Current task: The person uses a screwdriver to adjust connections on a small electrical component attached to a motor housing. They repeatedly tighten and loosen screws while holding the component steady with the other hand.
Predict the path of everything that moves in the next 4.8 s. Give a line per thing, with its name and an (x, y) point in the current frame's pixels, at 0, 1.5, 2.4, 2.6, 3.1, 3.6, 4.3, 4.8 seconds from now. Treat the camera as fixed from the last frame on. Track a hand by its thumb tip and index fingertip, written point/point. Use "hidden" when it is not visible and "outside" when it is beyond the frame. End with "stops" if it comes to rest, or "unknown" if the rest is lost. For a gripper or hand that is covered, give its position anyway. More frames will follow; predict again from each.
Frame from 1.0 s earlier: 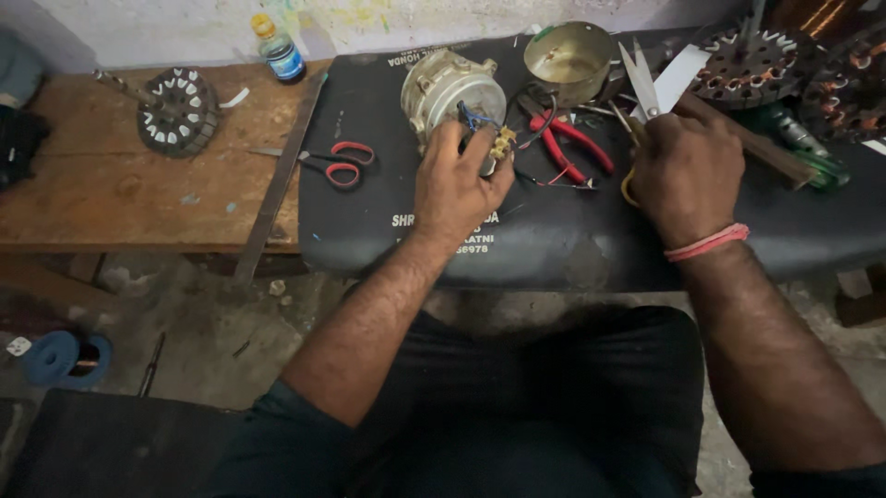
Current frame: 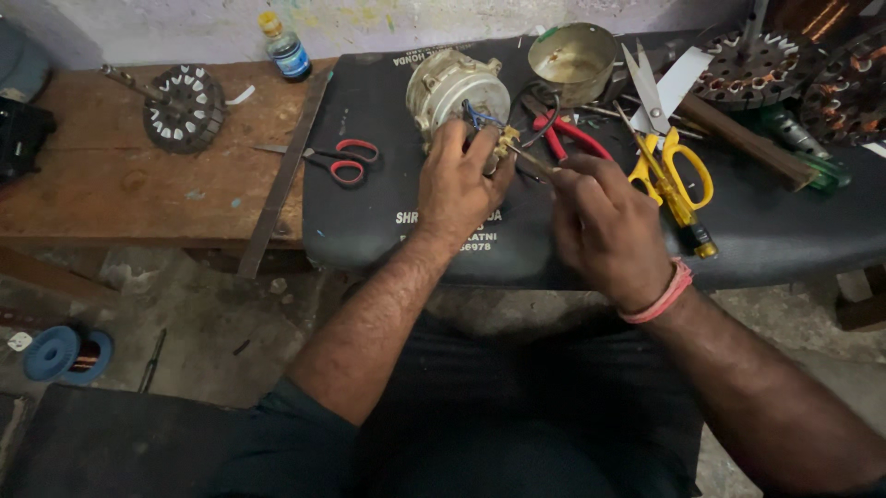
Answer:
small screwdriver with translucent yellow-green handle: (545, 169) (535, 164) (553, 152) (555, 151) (559, 155) (555, 157) (561, 154) (552, 148)
right hand: (559, 192)/(559, 175) (538, 198)/(539, 168) (558, 160)/(559, 141) (557, 160)/(575, 144) (563, 170)/(570, 130) (555, 173)/(563, 144) (577, 158)/(593, 155) (568, 146)/(587, 145)

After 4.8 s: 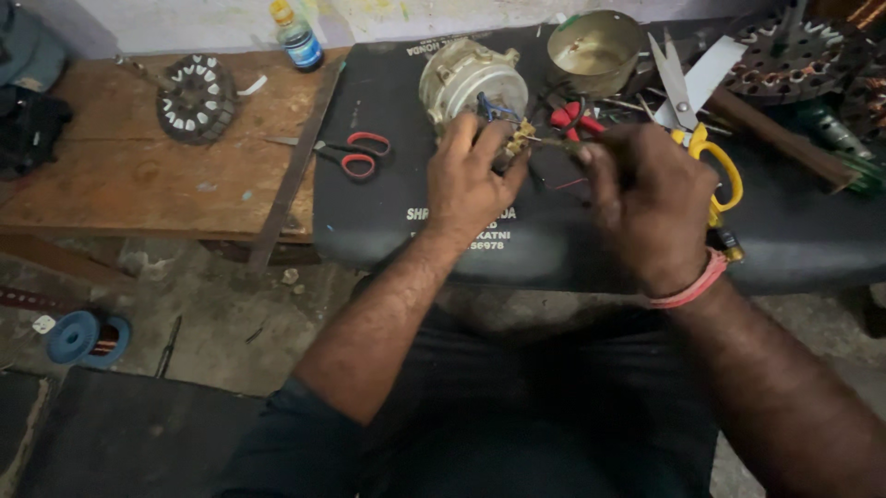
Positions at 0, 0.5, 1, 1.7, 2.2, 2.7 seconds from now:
small screwdriver with translucent yellow-green handle: (570, 147) (558, 151) (572, 147) (571, 156) (552, 165) (558, 155)
right hand: (587, 145)/(607, 144) (546, 156)/(548, 145) (603, 148)/(612, 150) (591, 159)/(605, 162) (546, 183)/(564, 174) (571, 162)/(582, 154)

